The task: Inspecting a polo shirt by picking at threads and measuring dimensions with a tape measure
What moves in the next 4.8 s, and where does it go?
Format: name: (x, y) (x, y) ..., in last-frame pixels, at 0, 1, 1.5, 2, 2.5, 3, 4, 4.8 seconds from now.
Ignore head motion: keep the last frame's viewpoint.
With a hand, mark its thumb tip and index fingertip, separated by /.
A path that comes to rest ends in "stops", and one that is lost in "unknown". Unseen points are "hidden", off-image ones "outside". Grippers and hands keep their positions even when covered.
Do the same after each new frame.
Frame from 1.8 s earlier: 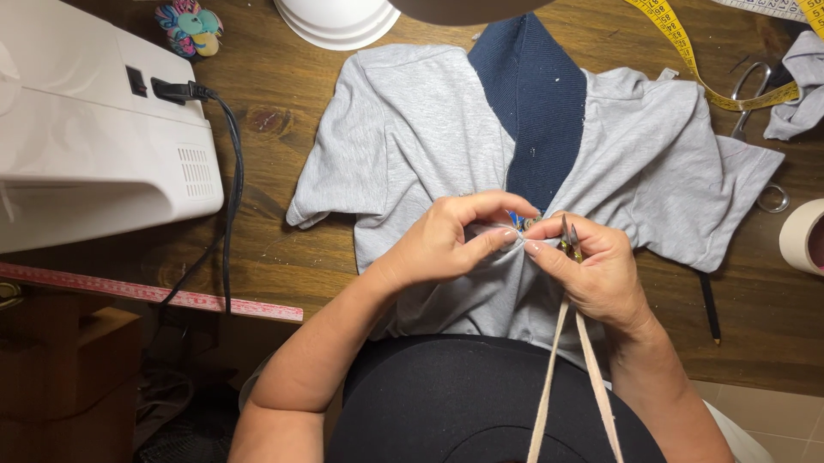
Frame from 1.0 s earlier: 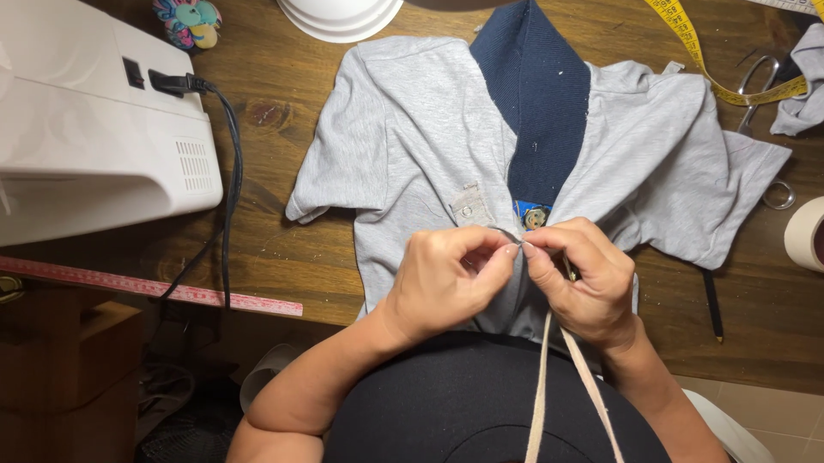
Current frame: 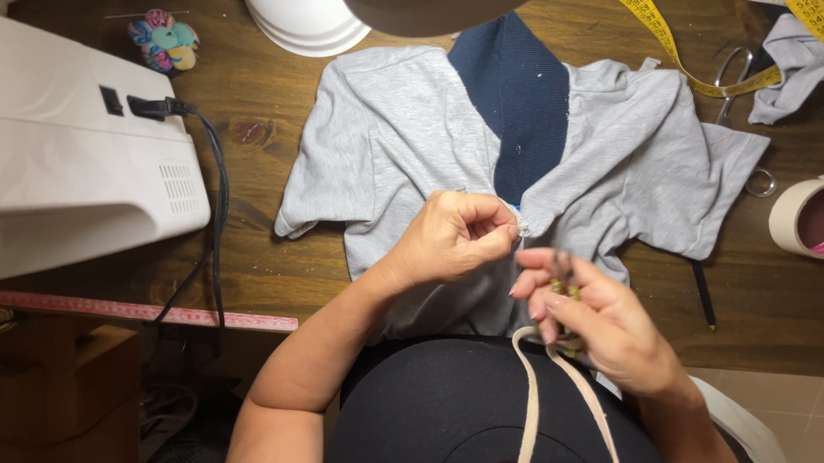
yellow-green thread snips: (564, 291) (534, 281) (536, 283) (532, 290) (530, 283) (526, 285) (540, 278) (538, 280)
left hand: (505, 234)/(505, 248) (512, 231)/(516, 240) (514, 228)/(519, 236) (509, 222)/(504, 229) (508, 219)/(504, 232) (507, 220)/(508, 229) (521, 230)/(523, 238) (525, 231)/(526, 240)
right hand: (547, 298)/(521, 259) (519, 272)/(500, 260) (523, 269)/(504, 258) (548, 247)/(496, 299) (540, 250)/(499, 246) (536, 249)/(496, 244) (546, 242)/(521, 257) (542, 243)/(522, 261)

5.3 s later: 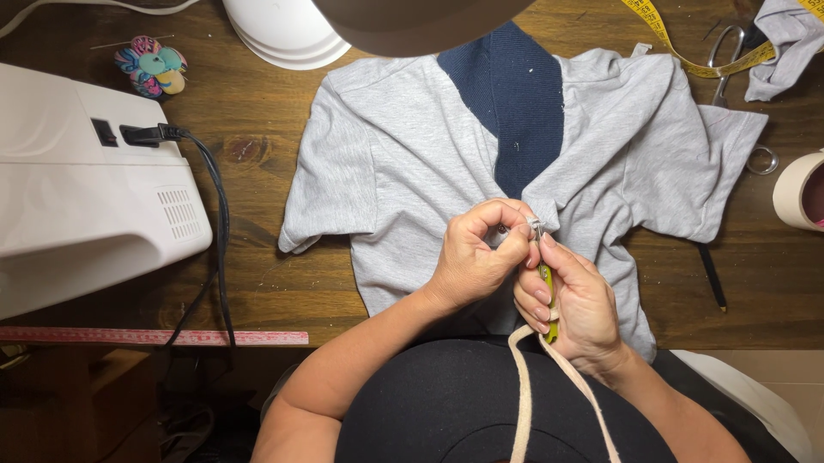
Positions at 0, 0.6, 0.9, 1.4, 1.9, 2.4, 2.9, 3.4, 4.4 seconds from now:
yellow-green thread snips: (546, 277) (548, 276) (553, 280) (594, 258) (578, 250) (578, 252) (584, 224) (573, 246) (581, 225)
left hand: (528, 227)/(530, 237) (532, 228)/(531, 238) (530, 229)/(531, 238) (524, 228)/(527, 236) (511, 240)/(517, 243) (527, 245)/(525, 243) (516, 230)/(505, 241) (522, 227)/(511, 237) (525, 226)/(507, 239)
right hand: (545, 238)/(528, 263) (546, 239)/(532, 266) (558, 239)/(533, 266) (562, 246)/(570, 213) (541, 255)/(535, 244) (541, 259)/(533, 252) (539, 247)/(541, 236) (529, 241)/(527, 227) (547, 220)/(545, 216)

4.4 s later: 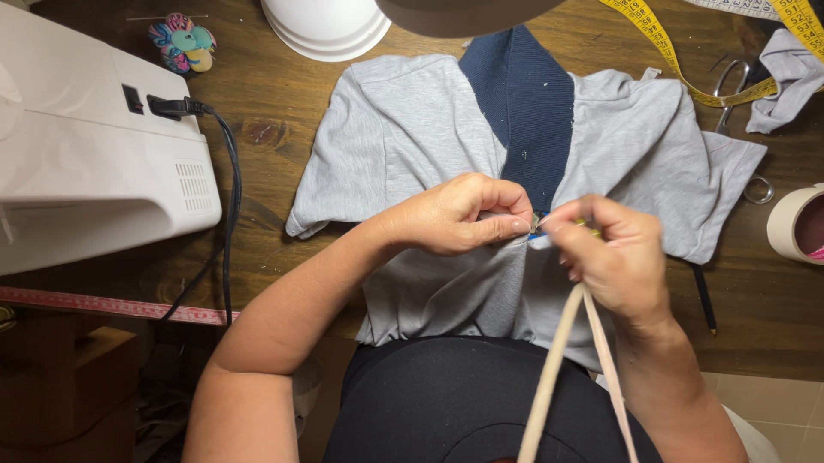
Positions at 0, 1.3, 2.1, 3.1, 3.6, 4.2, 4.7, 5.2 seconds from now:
grey polo shirt with navy collar: (518, 194) (518, 194) (516, 195) (515, 196) (516, 195) (518, 195) (518, 198) (523, 213)
yellow-green thread snips: (586, 230) (546, 282) (544, 289) (540, 288) (540, 285) (580, 262) (599, 272) (599, 343)
left hand: (533, 224)/(515, 236) (524, 219)/(519, 231) (523, 221)/(520, 232) (525, 232)/(536, 232) (525, 234)/(534, 231) (526, 234)/(530, 229) (491, 231)/(501, 201) (518, 276)/(504, 244)
right hand: (553, 224)/(551, 219) (550, 247)/(526, 280) (548, 245)/(524, 281) (552, 243)/(534, 275) (547, 245)/(536, 277) (548, 236)/(540, 225) (559, 255)/(558, 225) (597, 167)/(601, 141)

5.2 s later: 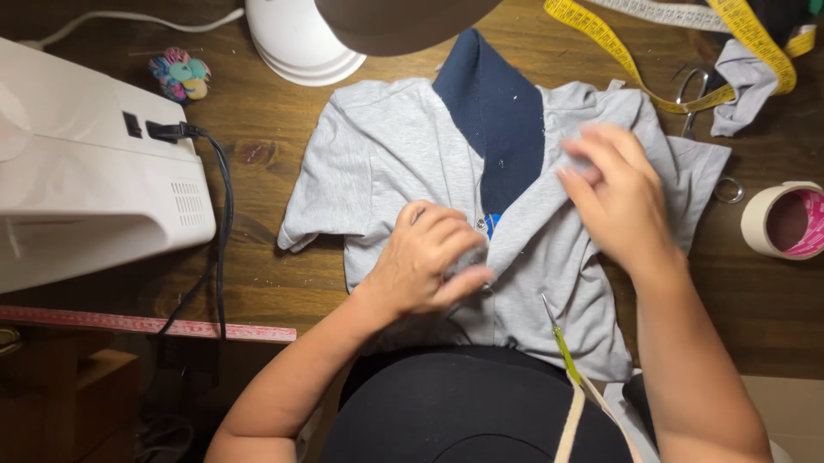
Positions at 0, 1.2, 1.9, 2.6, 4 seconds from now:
grey polo shirt with navy collar: (496, 216) (491, 198) (493, 201) (508, 195) (493, 205)
left hand: (493, 275)/(479, 246) (484, 260)/(487, 198) (502, 239)/(479, 227) (508, 209)/(501, 194) (483, 245)/(484, 155)
right hand: (564, 171)/(565, 147) (546, 85)/(552, 79) (577, 110)/(554, 105) (596, 70)/(578, 81) (507, 182)/(502, 168)

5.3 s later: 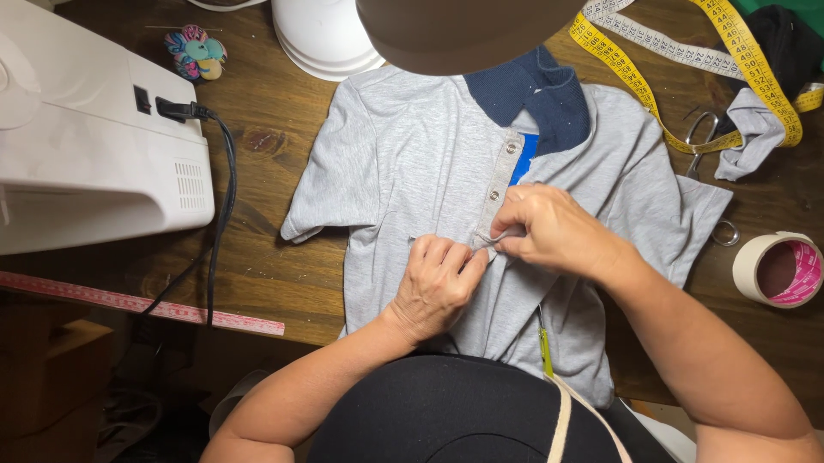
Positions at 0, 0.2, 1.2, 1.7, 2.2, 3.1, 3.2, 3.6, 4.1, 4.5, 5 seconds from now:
left hand: (474, 260)/(485, 255) (474, 259)/(485, 252) (484, 256)/(485, 246) (495, 230)/(481, 226) (490, 222)/(488, 205) (499, 214)/(514, 195) (502, 204)/(513, 196) (517, 188)/(524, 143) (507, 181)/(528, 163) (507, 187)/(528, 155) (486, 224)/(496, 182)
right hand: (499, 246)/(503, 238) (494, 241)/(495, 240) (490, 187)/(494, 175) (545, 142)/(545, 127) (551, 120)/(565, 103) (553, 141)/(567, 133) (553, 134)/(564, 133) (562, 136)/(556, 128) (552, 147)/(562, 137) (540, 154)/(537, 145) (523, 138)/(530, 134)

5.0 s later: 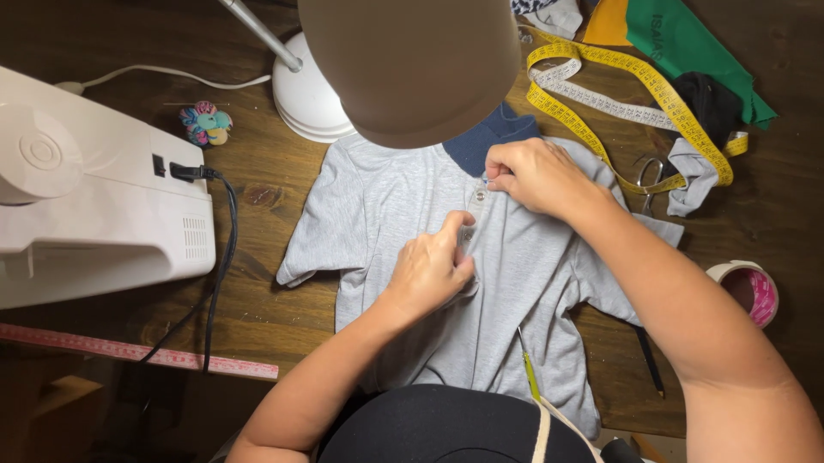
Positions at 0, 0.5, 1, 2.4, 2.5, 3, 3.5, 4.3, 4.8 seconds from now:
grey polo shirt with navy collar: (475, 265) (477, 269) (472, 270) (465, 271) stops
left hand: (463, 263)/(470, 225) (458, 258)/(468, 249) (432, 305)/(424, 295) (468, 361)/(437, 361) (467, 346)/(440, 357) (466, 327)/(462, 336) (467, 334)/(459, 332) (452, 330)/(446, 322) (449, 328)/(459, 318)
right hand: (492, 186)/(497, 182) (495, 180)/(500, 178) (474, 307)/(482, 271) (478, 290)/(473, 286) (480, 295)/(473, 287) (472, 301)/(465, 306) (471, 302)/(476, 302) (467, 297)/(467, 289) (464, 293)/(467, 285)

